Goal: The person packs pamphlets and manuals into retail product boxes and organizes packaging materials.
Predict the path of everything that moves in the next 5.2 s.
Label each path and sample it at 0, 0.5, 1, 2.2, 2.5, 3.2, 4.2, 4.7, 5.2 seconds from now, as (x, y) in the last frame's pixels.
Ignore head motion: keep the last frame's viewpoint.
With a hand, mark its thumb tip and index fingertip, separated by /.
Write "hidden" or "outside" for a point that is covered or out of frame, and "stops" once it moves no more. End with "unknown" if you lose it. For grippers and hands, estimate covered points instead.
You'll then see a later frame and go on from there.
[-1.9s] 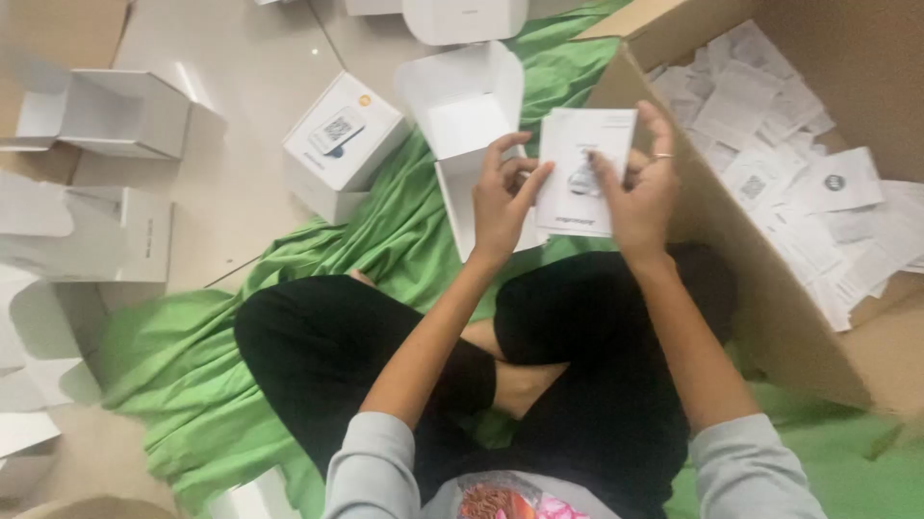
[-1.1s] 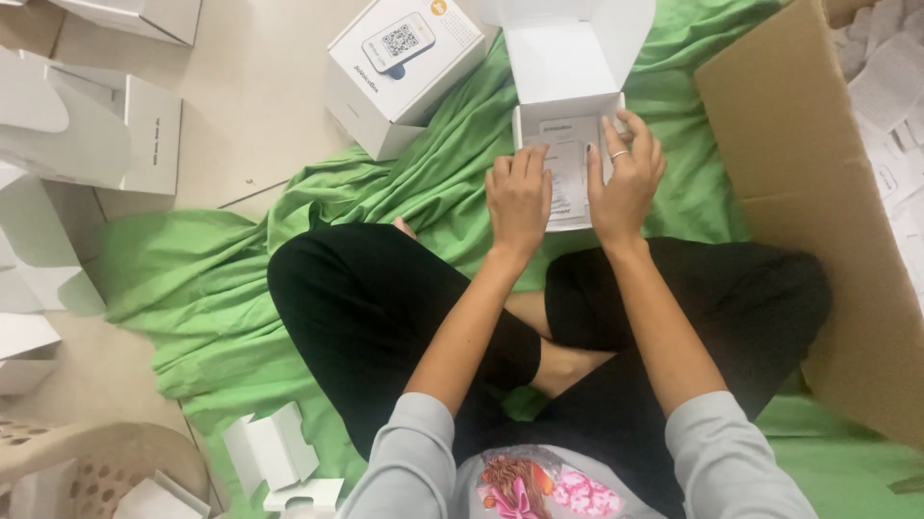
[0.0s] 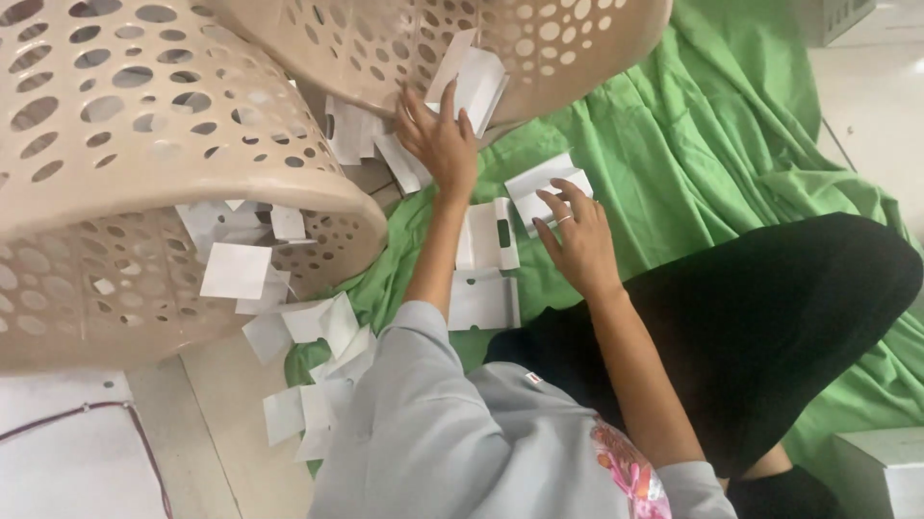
white folded cardboard insert with slot: (469, 84) (515, 91) outside outside outside outside outside outside outside
left hand: (461, 111)/(446, 81) (487, 89)/(486, 71) outside outside outside outside outside outside (364, 307)/(331, 295)
right hand: (539, 222)/(542, 191) (596, 214)/(624, 179) outside outside outside outside outside outside (452, 371)/(442, 348)

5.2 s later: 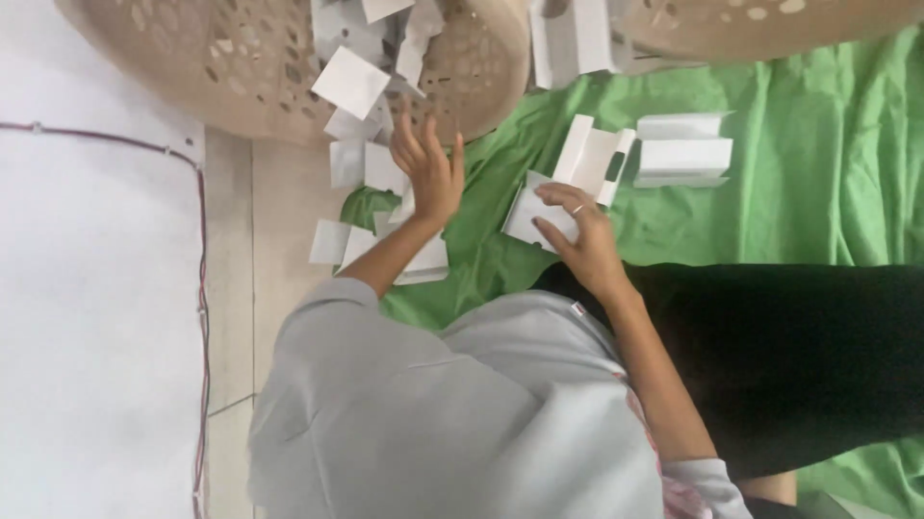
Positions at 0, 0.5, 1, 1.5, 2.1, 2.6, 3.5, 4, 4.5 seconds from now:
white cardboard insert with printed icons and round notches: hidden hidden (530, 159) outside outside outside outside stops
left hand: (459, 137)/(435, 107) (423, 69)/(427, 38) (511, 124)/(521, 119) outside outside outside outside outside outside
right hand: (534, 223)/(537, 194) (580, 211)/(588, 176) (678, 222)/(713, 188) outside outside outside outside outside outside

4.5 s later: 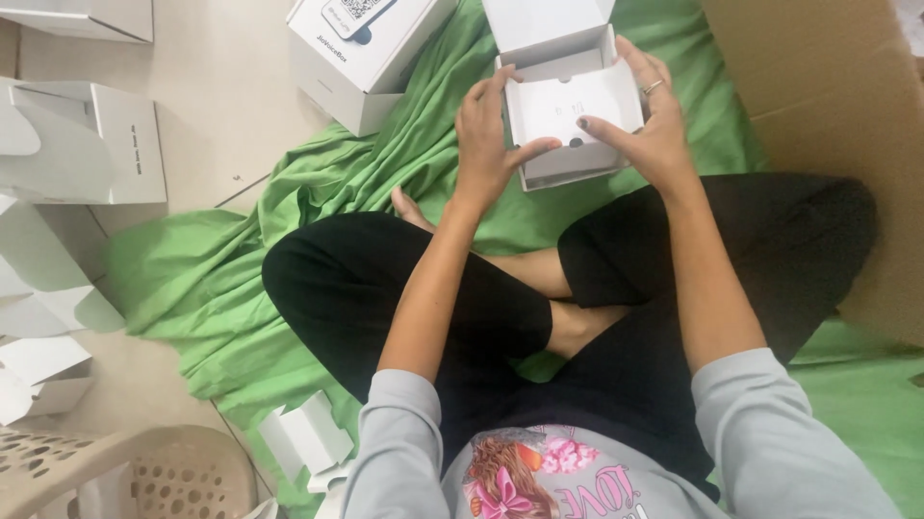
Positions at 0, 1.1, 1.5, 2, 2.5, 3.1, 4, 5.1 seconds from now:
left hand: (563, 146)/(506, 69) (538, 180)/(518, 70) (550, 177)/(507, 66) (555, 170)/(515, 70) (550, 171)/(544, 86) (542, 178)/(539, 86) (548, 177)/(540, 85) (541, 162)/(504, 63)
right hand: (584, 125)/(620, 44) (630, 89)/(647, 31) (615, 93)/(639, 42) (610, 86)/(624, 39) (623, 91)/(605, 65) (641, 87)/(605, 45) (612, 84)/(618, 38) (648, 76)/(616, 72)

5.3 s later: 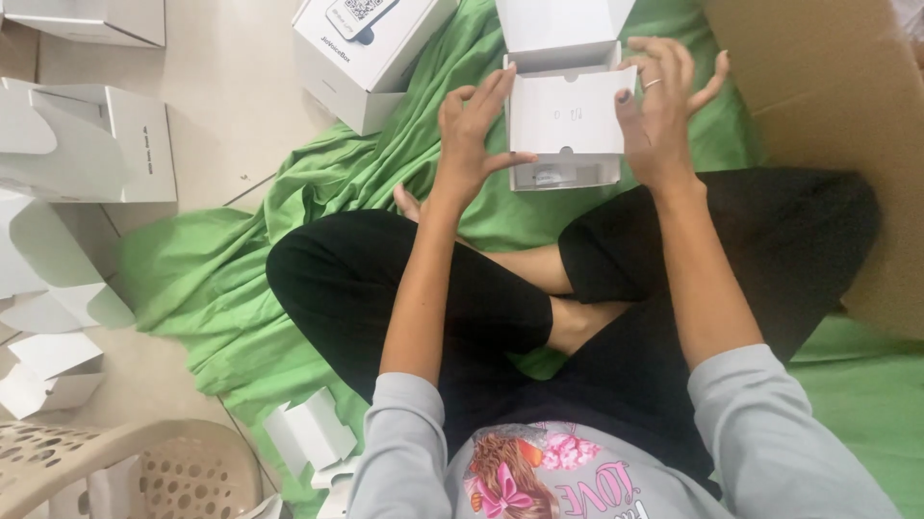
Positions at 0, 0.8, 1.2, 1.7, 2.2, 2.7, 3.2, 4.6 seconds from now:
white cardboard insert with printed icons and round notches: (570, 114) (564, 117) (576, 115) (566, 130) (568, 122) (565, 126) (563, 127) (555, 132)
left hand: (536, 168)/(509, 69) (538, 172)/(509, 72) (547, 159)/(505, 64) (542, 178)/(511, 84) (540, 170)/(509, 78) (564, 177)/(563, 106) (559, 175)/(587, 116) (573, 166)/(584, 108)
right hand: (618, 88)/(618, 72) (636, 69)/(624, 66) (664, 72)/(610, 48) (632, 90)/(605, 75) (638, 86)/(622, 74) (628, 92)/(624, 71) (620, 96)/(626, 72) (604, 123)/(623, 68)

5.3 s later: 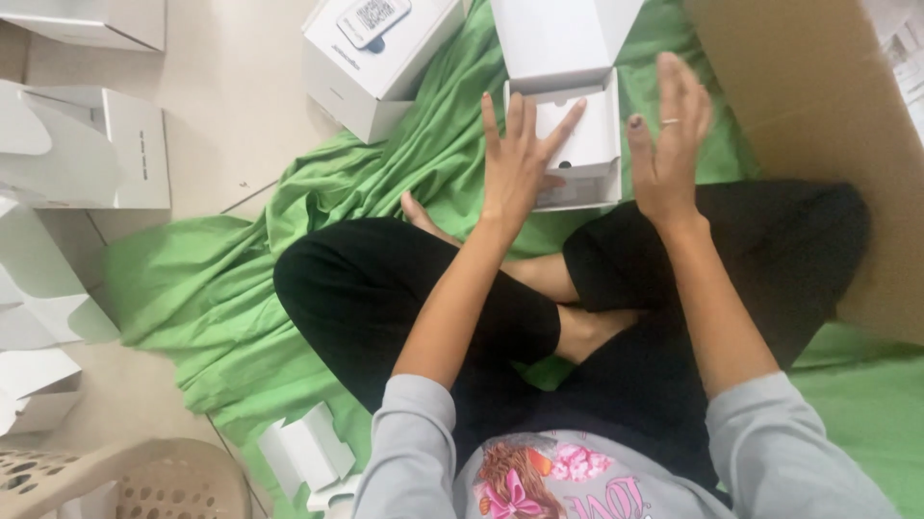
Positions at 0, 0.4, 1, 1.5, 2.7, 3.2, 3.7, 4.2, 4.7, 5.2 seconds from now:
white retail box with QR-code lid: (562, 137) (562, 137) (557, 138) (556, 133) (556, 111) (569, 124) (561, 128) (571, 124) stops
left hand: (551, 182)/(582, 95) (549, 183)/(572, 103) (526, 184)/(497, 105) (501, 147)/(506, 106) (523, 148)/(503, 102) (533, 129)/(504, 126) (498, 125)/(478, 137) (516, 139)/(512, 111) (512, 136)/(501, 104) (514, 148)/(511, 119)
right hand: (640, 116)/(668, 57) (574, 97)/(629, 37) (566, 189)/(608, 102) (584, 146)/(618, 103) (608, 34)/outside (632, 106)/(617, 112) (628, 121)/(619, 116) (619, 123)/(608, 138) (620, 123)/(616, 148) (604, 130)/(600, 142)

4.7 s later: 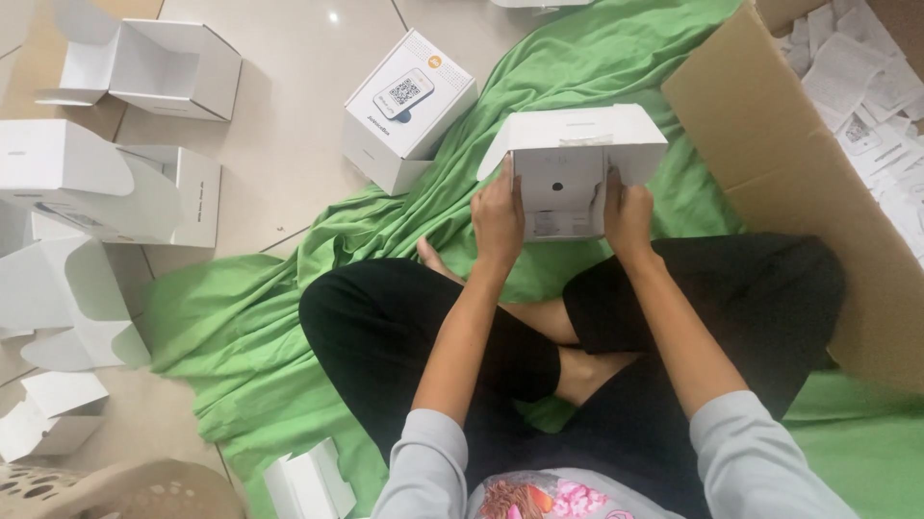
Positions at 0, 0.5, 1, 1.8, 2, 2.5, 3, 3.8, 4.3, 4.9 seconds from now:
white retail box with QR-code lid: (563, 173) (567, 173) (570, 169) (572, 172) (568, 165) (570, 172) (565, 189) (577, 191) (584, 260) outside
left hand: (517, 183)/(507, 156) (519, 193)/(516, 169) (518, 184)/(516, 170) (514, 198)/(516, 184) (512, 195)/(513, 163) (447, 169)/(451, 132) (538, 195)/(515, 147) (564, 219)/(519, 166) (563, 297)/(486, 218) outside
right hand: (611, 174)/(610, 196) (596, 179)/(594, 190) (619, 169)/(610, 199) (613, 191)/(603, 183) (599, 189)/(597, 177) (663, 156)/(655, 120) (615, 177)/(604, 138) (610, 175)/(609, 155) (621, 244)/(615, 218) outside

